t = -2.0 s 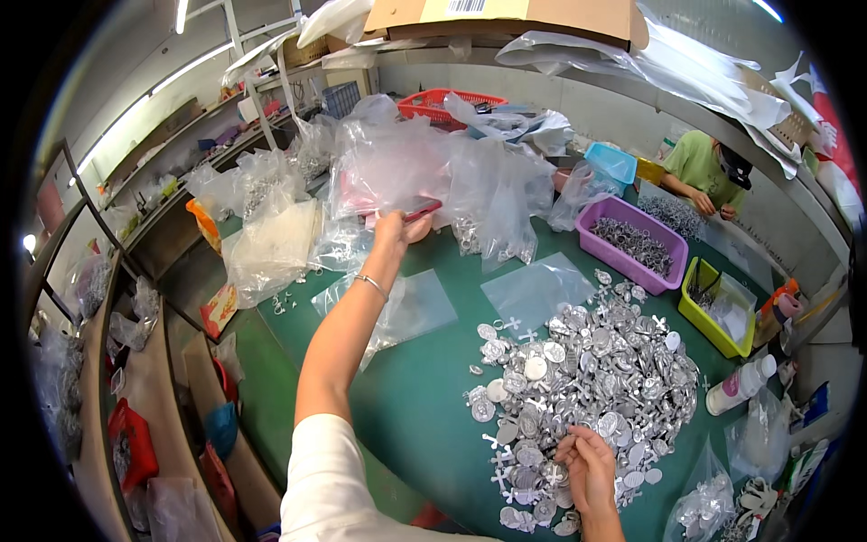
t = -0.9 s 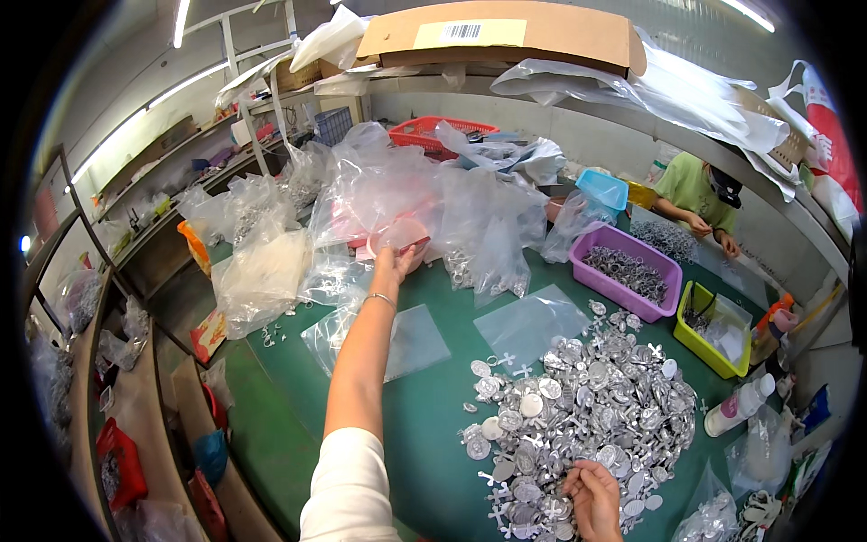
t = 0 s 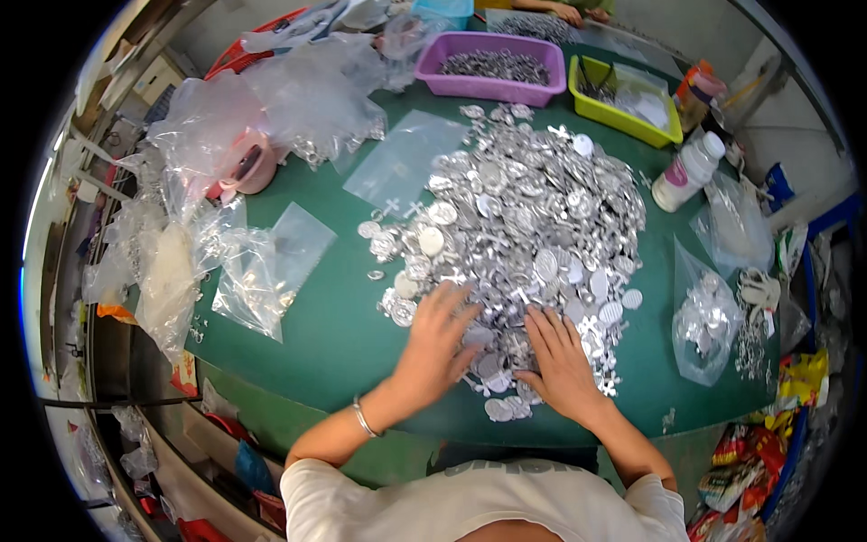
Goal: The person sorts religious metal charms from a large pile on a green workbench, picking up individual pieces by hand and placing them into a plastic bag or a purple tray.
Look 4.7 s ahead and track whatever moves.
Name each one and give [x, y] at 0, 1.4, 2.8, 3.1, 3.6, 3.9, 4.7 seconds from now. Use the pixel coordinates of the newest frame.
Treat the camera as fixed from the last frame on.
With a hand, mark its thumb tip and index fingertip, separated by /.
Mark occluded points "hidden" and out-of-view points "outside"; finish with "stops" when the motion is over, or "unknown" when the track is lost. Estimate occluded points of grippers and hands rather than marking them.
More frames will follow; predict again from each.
left hand: [474, 346]/[480, 307] [525, 303]/[548, 282] [550, 392]/[579, 368] [544, 399]/[570, 379] [521, 375]/[541, 355] [521, 327]/[532, 297] [523, 256]/[509, 219]
right hand: [521, 374]/[529, 324] [589, 279]/[591, 268] [631, 335]/[622, 331] [602, 321]/[611, 301] [601, 333]/[600, 318] [574, 284]/[573, 262] [529, 239]/[524, 221]

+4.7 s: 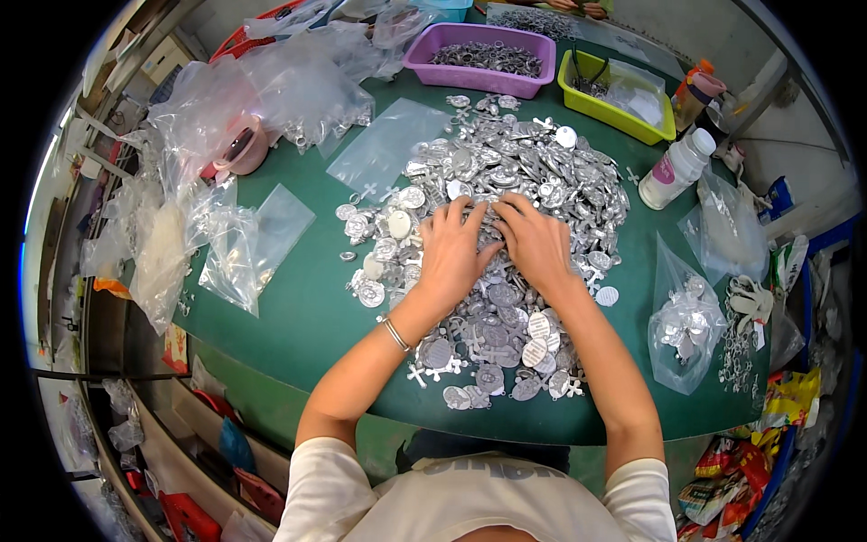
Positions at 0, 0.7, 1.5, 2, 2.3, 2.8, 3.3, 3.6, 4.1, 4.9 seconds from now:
small oval silver medal: hidden hidden hidden hidden hidden [512, 373] [514, 371] [519, 381] [520, 387] [567, 382]
small oval silver medal: hidden hidden hidden hidden hidden hidden [549, 379] [536, 393] [534, 398] [558, 393]
left hand: [495, 243]/[481, 205] [444, 366]/[435, 328] [428, 358]/[430, 342] [504, 385]/[510, 368] [517, 377]/[523, 363] [508, 383]/[516, 365] [513, 389]/[524, 364] [517, 402]/[529, 371] [515, 409]/[536, 376] [527, 412]/[548, 372]
right hand: [503, 226]/[499, 208] [589, 320]/[582, 314] [677, 360]/[692, 344] [549, 363]/[545, 349] [606, 346]/[612, 338] [544, 378]/[552, 370] [555, 379]/[551, 374] [543, 397]/[535, 384] [541, 402]/[536, 388] [560, 398]/[558, 388]

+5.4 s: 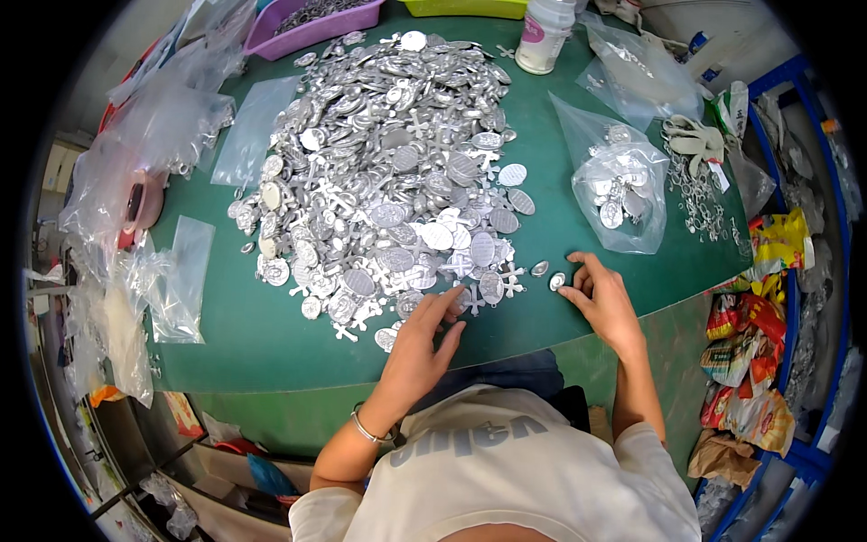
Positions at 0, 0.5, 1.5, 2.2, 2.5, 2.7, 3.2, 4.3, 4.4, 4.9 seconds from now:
small oval silver medal: [539, 268] [539, 268] [557, 265] hidden hidden hidden hidden hidden hidden hidden
small oval silver medal: [557, 280] [553, 276] [566, 260] hidden hidden hidden hidden hidden hidden hidden
small oval silver medal: hidden hidden hidden hidden hidden hidden hidden [444, 264] [452, 255] [443, 227]
left hand: [455, 328]/[462, 291] [455, 329]/[462, 292] [490, 291]/[500, 256] [415, 311]/[419, 279] [393, 306]/[383, 278] [389, 303]/[383, 277] [439, 283]/[434, 266] [447, 276]/[439, 254] [456, 270]/[447, 247] [446, 251]/[441, 217]
right hand: [565, 293]/[574, 266] [552, 297]/[557, 263] [585, 232]/[564, 254] [500, 254]/[505, 231] [511, 235]/[517, 220] [524, 229]/[527, 223] [467, 266]/[477, 257] [482, 230]/[470, 241] [477, 235]/[459, 243] [454, 224]/[449, 226]

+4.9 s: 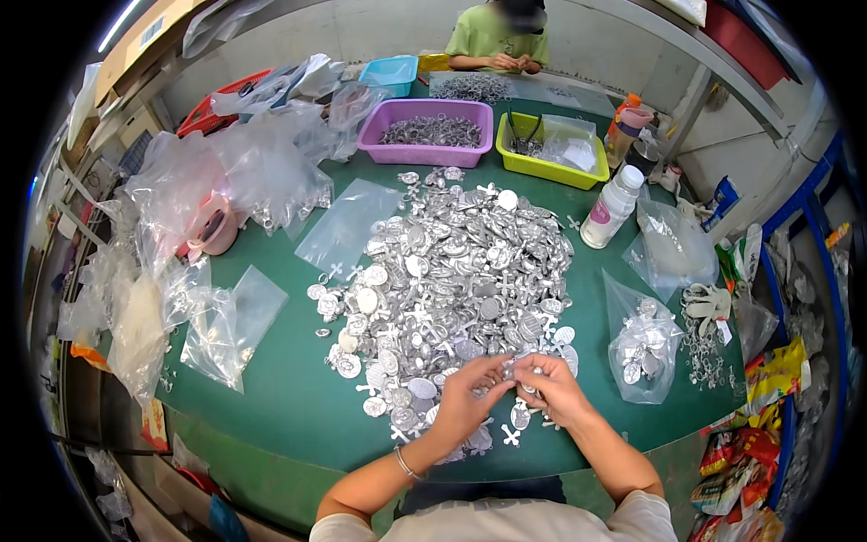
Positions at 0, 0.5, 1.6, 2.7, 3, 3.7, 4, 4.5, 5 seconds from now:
clear plastic bag: [348, 228] [348, 228] [348, 228] [348, 228] [348, 228] [348, 228] [348, 228] [352, 219] [343, 202]
small oval silver medal: [509, 369] [539, 196] [534, 144] [530, 144] [494, 162] [534, 381] hidden hidden hidden
left hand: [508, 387]/[509, 361] [478, 375]/[484, 358] [476, 379]/[485, 366] [477, 379]/[486, 367] [469, 373]/[476, 357] [507, 393]/[517, 379] [385, 320]/[387, 311] [365, 255]/[356, 239] [331, 205]/[326, 206]
right hand: [519, 368]/[513, 369] [545, 200]/[537, 198] [535, 143]/[534, 147] [531, 141]/[532, 146] [505, 162]/[498, 168] [538, 387]/[538, 408] [544, 407]/[545, 421] [567, 409]/[563, 420] [562, 403]/[559, 417]

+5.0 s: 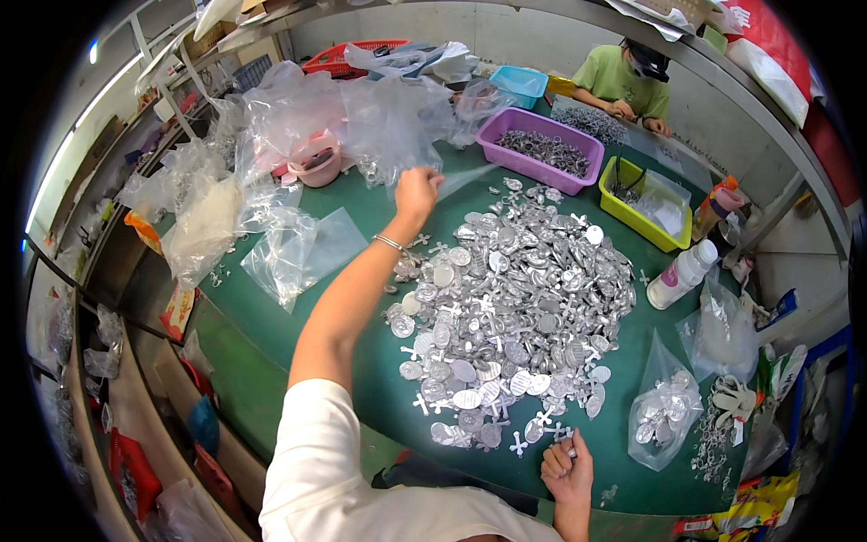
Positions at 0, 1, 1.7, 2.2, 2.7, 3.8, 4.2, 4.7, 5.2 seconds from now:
clear plastic bag: [450, 182] [552, 378] [576, 421] [579, 428] [577, 406] [538, 404] [477, 379] [394, 184] [409, 211]
left hand: [438, 181]/[432, 180] [484, 354]/[476, 340] [507, 423]/[507, 421] [516, 448]/[524, 457] [524, 408]/[523, 399] [480, 362]/[492, 380] [413, 310]/[407, 341] [364, 173]/[345, 148] [391, 245]/[360, 216]
right hand: [575, 434]/[567, 446] [546, 419]/[534, 428] [513, 441]/[522, 453] [566, 435]/[544, 433] [556, 447]/[588, 403] [616, 397]/[606, 400] [554, 359]/[538, 364] [440, 178]/[430, 183] [365, 323]/[357, 296]

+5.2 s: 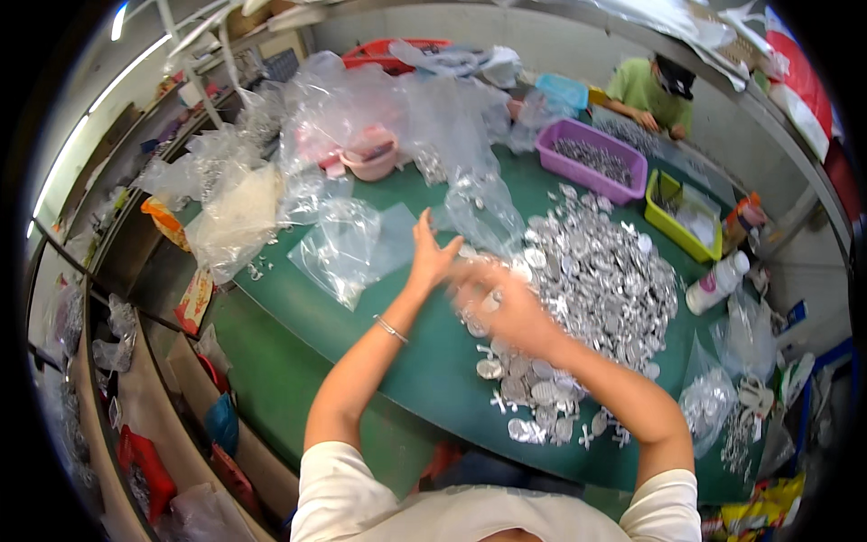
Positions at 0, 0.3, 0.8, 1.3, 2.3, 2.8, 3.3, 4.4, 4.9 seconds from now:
small oval silver medal: hidden hidden hidden hidden [563, 349] [580, 374] [576, 389] hidden hidden
small oval silver medal: hidden hidden hidden hidden [591, 364] [594, 385] hidden hidden [647, 400]
left hand: [463, 242]/[430, 210] [442, 282]/[426, 255] [503, 408]/[510, 395] [531, 355]/[542, 340] [557, 366]/[560, 327] [571, 392]/[580, 351] [563, 395]/[578, 376] [592, 372]/[601, 355] [599, 353]/[600, 359]
right hand: [470, 319]/[460, 291] outside outside [560, 366]/[563, 363] [586, 373]/[586, 351] [582, 397]/[582, 374] [591, 391]/[589, 406] [628, 378]/[630, 372] [631, 383]/[628, 384]

